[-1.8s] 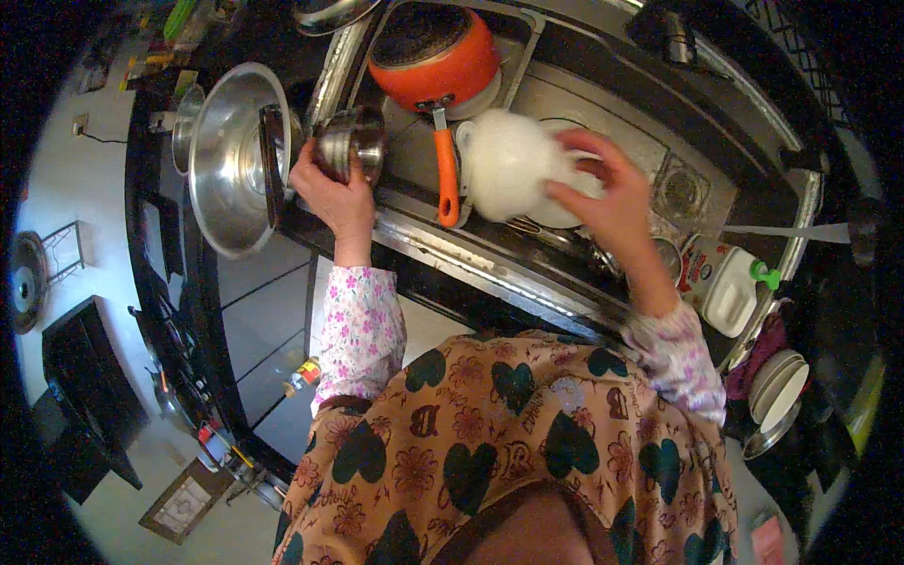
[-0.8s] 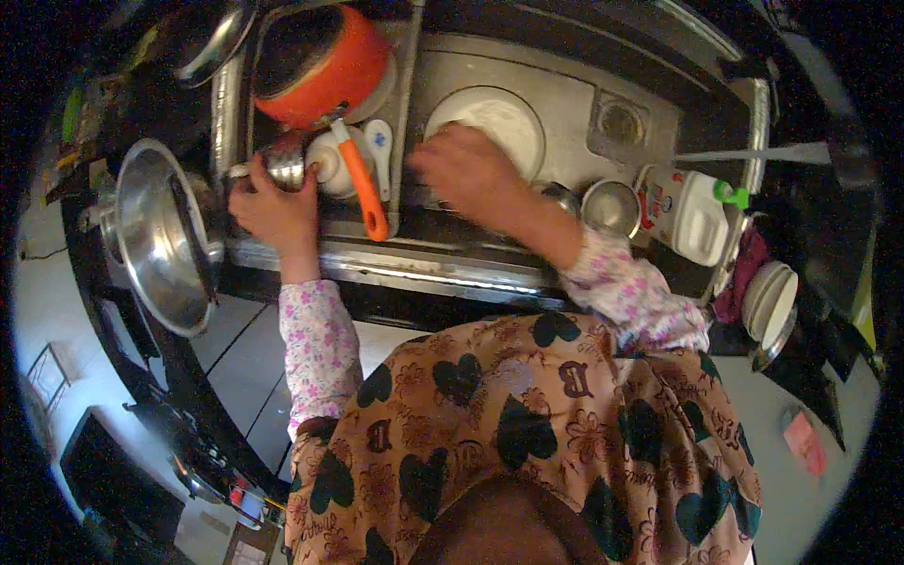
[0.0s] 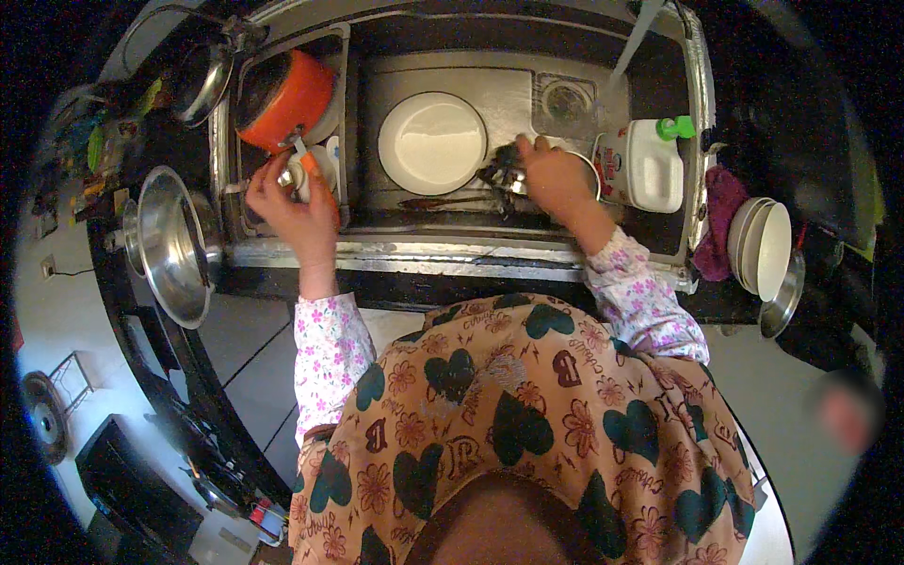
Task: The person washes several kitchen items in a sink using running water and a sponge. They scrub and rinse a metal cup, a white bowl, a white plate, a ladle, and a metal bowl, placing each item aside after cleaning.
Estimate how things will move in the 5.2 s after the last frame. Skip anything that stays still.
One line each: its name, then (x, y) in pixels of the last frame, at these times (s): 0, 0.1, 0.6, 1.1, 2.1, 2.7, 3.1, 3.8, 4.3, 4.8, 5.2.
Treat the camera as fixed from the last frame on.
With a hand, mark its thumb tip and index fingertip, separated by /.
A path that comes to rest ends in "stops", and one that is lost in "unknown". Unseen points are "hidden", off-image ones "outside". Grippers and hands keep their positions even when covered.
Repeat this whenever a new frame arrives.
ribbed steel bowl: (510, 169) (533, 148) (580, 102) (635, 97) (597, 99) (567, 79) (586, 88) (587, 81) (579, 92) (584, 100) (532, 115)
gray dishcloth sponge: (565, 193) (565, 193) (565, 193) (566, 185) (586, 78) (589, 85) (604, 113) (589, 127) (545, 102) (578, 100) (586, 92)
left hand: (318, 172)/(286, 156) (346, 163)/(324, 144) (553, 151)/(554, 135) (627, 92)/(618, 91) (581, 141)/(582, 119) (550, 101)/(545, 78) (571, 107)/(564, 84) (573, 109)/(571, 91) (530, 81)/(554, 90) (561, 84)/(565, 50) (507, 99)/(512, 78)
right hand: (532, 169)/(530, 143) (564, 152)/(565, 124) (598, 120)/(587, 121) (565, 207)/(562, 203) (587, 72)/(579, 51) (605, 78)/(596, 61) (619, 86)/(594, 81) (616, 86)/(585, 76) (562, 113)/(565, 93) (589, 79)/(594, 70) (578, 98)/(597, 75)

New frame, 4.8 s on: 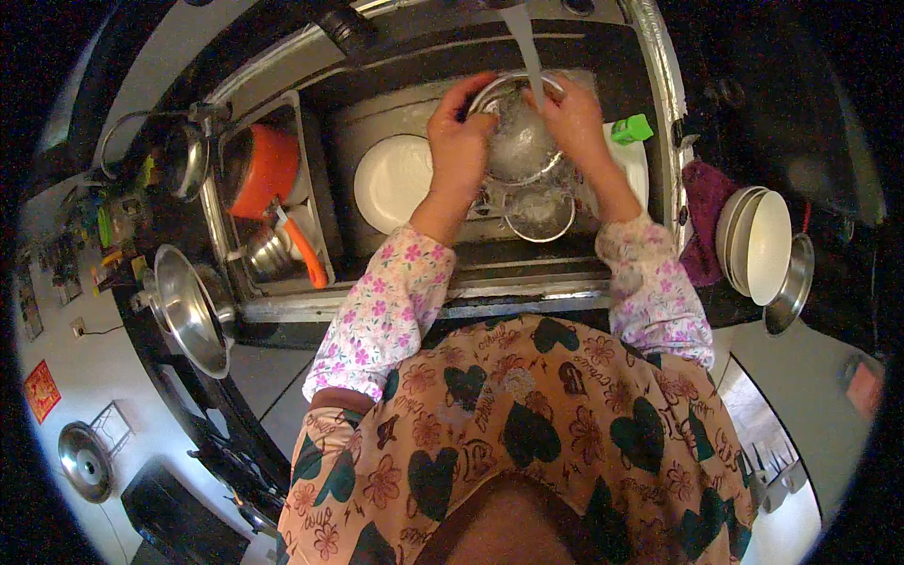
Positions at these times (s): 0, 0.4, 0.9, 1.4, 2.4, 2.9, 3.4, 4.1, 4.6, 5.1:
ribbed steel bowl: (517, 130) (475, 152) (506, 110) (533, 105) (531, 142) (510, 126) (530, 135) (503, 132) (518, 151) (510, 142)
gray dishcloth sponge: (525, 120) (529, 112) (524, 127) (555, 111) (556, 101) (559, 132) (559, 103) (506, 127) (513, 108) (547, 113)
left hand: (491, 118)/(489, 78) (452, 138)/(454, 113) (490, 101)/(477, 73) (521, 107)/(523, 75) (505, 162)/(510, 174) (508, 154)/(502, 161) (510, 160)/(510, 158) (488, 140)/(473, 115) (491, 159)/(485, 121) (499, 156)/(472, 107)
right hand: (531, 96)/(537, 83) (520, 122)/(536, 91) (530, 121)/(541, 110) (530, 125)/(535, 110) (552, 72)/(521, 75) (566, 97)/(544, 92) (544, 69)/(517, 73) (516, 152)/(512, 130) (513, 109)/(516, 85) (534, 127)/(539, 102)

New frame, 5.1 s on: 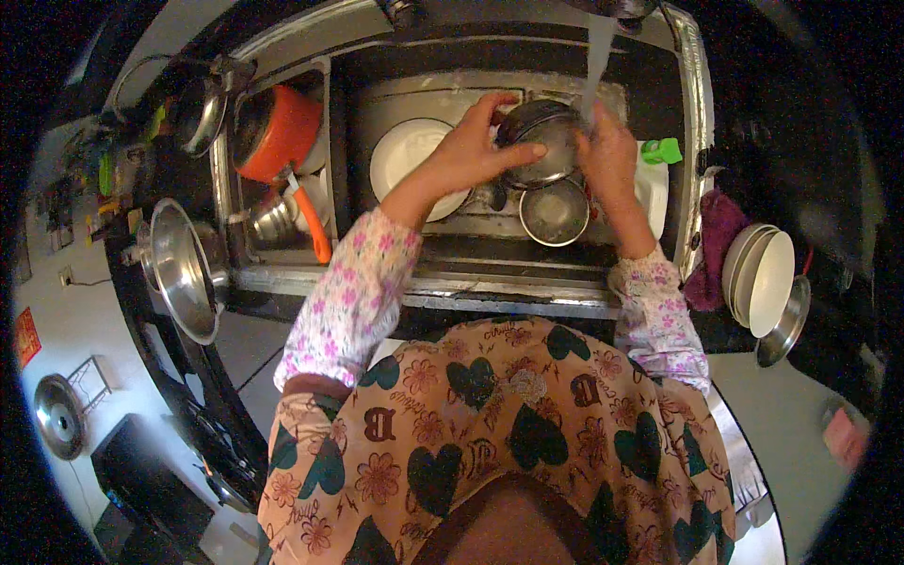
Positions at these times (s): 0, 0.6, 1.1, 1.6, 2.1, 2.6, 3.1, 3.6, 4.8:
ribbed steel bowl: (540, 143) (588, 105) (522, 117) (170, 262) (196, 273) stops
ribbed steel bowl: (554, 210) (554, 210) (554, 210) (557, 210) (559, 206) (552, 141) (537, 127) (540, 126) (544, 136)
gray dishcloth sponge: (583, 120) hidden hidden (575, 155) (601, 166) (583, 106) (579, 109) (533, 135) (569, 115)
left hand: (533, 155)/(511, 101) (581, 140)/(548, 73) (493, 121)/(481, 88) (160, 263)/(149, 246) (192, 265)/(176, 256) (324, 132)/(301, 109) (520, 116)/(505, 99) (520, 98)/(511, 89) (527, 125)/(537, 88)
right hand: (568, 132)/(577, 108) (575, 118)/(567, 105) (510, 152)/(500, 155) (572, 190)/(557, 168) (563, 179)/(559, 169) (570, 119)/(565, 96) (581, 114)/(583, 102) (532, 147)/(529, 134) (571, 111)/(584, 93)

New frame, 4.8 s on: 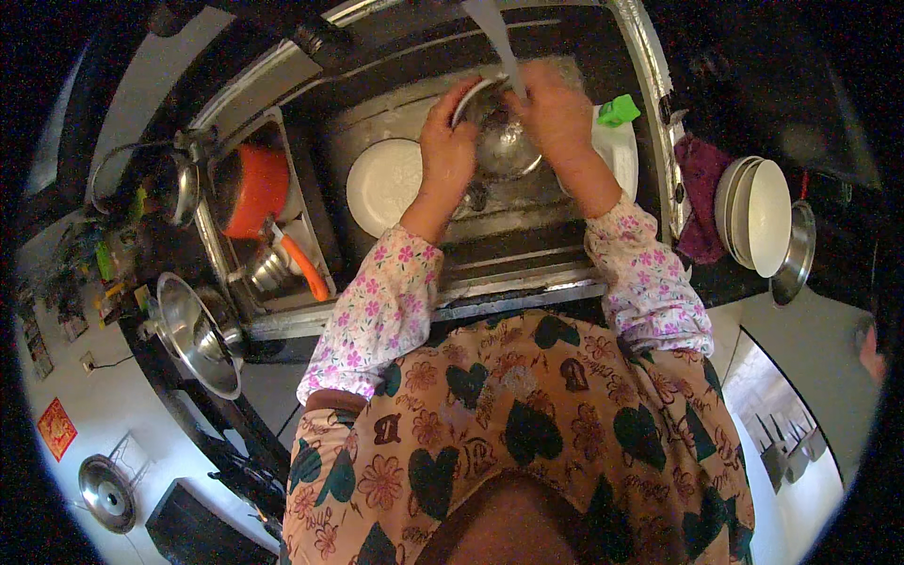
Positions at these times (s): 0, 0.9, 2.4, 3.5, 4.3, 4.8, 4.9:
ribbed steel bowl: (499, 129) (524, 105) (503, 126) (518, 120) (490, 117) (491, 118) (481, 118)
gray dishcloth sponge: (517, 102) (513, 147) (491, 96) hidden (494, 123) (530, 97) (496, 113)
left hand: (476, 123)/(476, 84) (500, 124)/(481, 87) (485, 144)/(491, 154) (488, 124)/(498, 108) (468, 126)/(475, 121) (448, 127)/(459, 118) (453, 127)/(462, 116)
right hand: (518, 97)/(526, 75) (505, 141)/(491, 136) (495, 104)/(488, 53) (491, 113)/(480, 87) (499, 115)/(496, 75) (528, 74)/(521, 59) (492, 112)/(504, 75)

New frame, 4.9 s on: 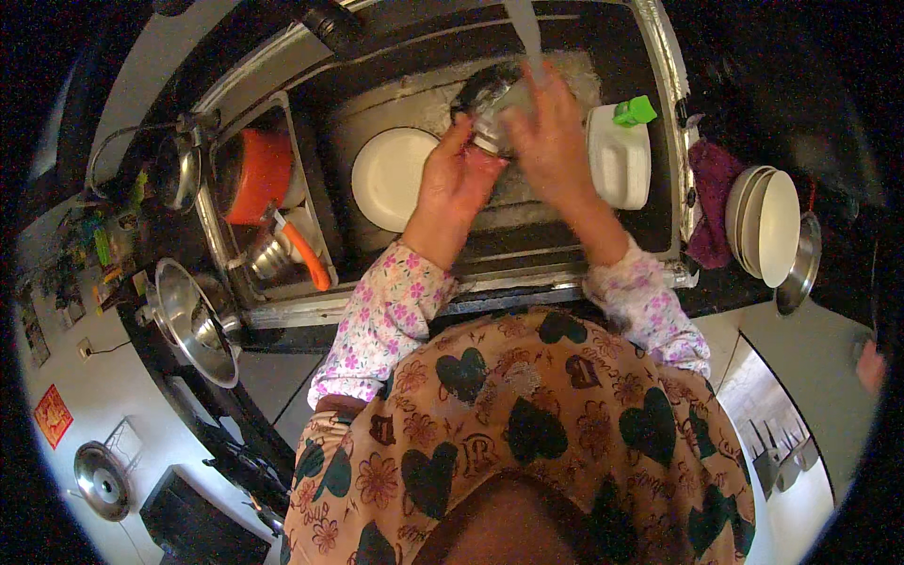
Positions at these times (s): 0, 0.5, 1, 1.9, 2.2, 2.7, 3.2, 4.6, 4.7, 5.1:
ribbed steel bowl: (496, 109) (494, 100) (488, 98) (507, 136) (522, 136) (504, 103) (511, 120) (509, 115) (522, 97) (506, 139)
gray dishcloth sponge: (511, 105) (513, 108) (554, 103) (526, 128) (563, 105) (559, 113) (513, 125) (520, 102) (530, 114) (527, 110)
left hand: (466, 118)/(474, 106) (461, 111)/(479, 98) (435, 114)/(455, 103) (450, 111)/(477, 103) (469, 74)/(487, 84) (432, 83)/(464, 78) (487, 84)/(491, 112) (487, 118)/(478, 75) (489, 105)/(482, 59) (500, 122)/(496, 73)
right hand: (508, 104)/(521, 66) (519, 101)/(535, 64) (529, 110)/(559, 65) (510, 117)/(527, 78) (559, 83)/(540, 85) (557, 98)/(547, 90) (512, 98)/(524, 78) (523, 102)/(536, 77) (522, 103)/(533, 86) (519, 105)/(518, 84)

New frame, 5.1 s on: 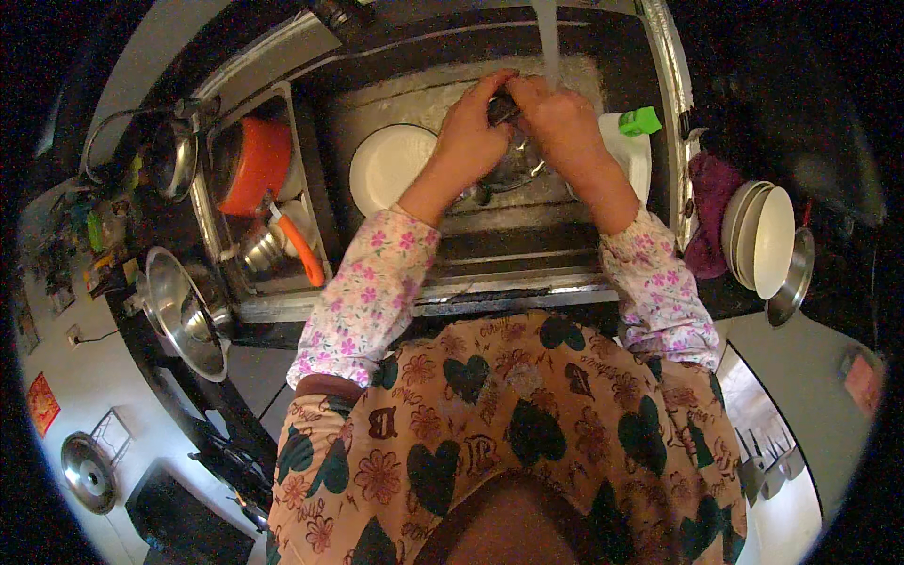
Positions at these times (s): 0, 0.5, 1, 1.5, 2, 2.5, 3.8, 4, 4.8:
ribbed steel bowl: (511, 141) (501, 173) (532, 117) (502, 155) (528, 105) (535, 111) (474, 87) (532, 112) (543, 108)
gray dishcloth sponge: (533, 114) (530, 110) (570, 105) (535, 97) (548, 114) (572, 83) (547, 114) (633, 157) (808, 130)
white detergent jug with green pump: (624, 161) (624, 161) (624, 161) (624, 161) (624, 161) (624, 161) (624, 161) (602, 180) (710, 76)
left hand: (507, 124)/(506, 76) (477, 153)/(482, 132) (506, 108)/(506, 68) (475, 140)/(476, 112) (508, 100)/(506, 68) (520, 105)/(510, 61) (454, 93)/(437, 75) (527, 101)/(495, 73) (532, 132)/(535, 85)
right hand: (526, 109)/(526, 88) (523, 127)/(522, 106) (544, 102)/(557, 92) (538, 107)/(549, 74) (528, 111)/(541, 98) (552, 84)/(568, 67) (558, 100)/(560, 77) (623, 152)/(630, 141) (780, 109)/(797, 88)

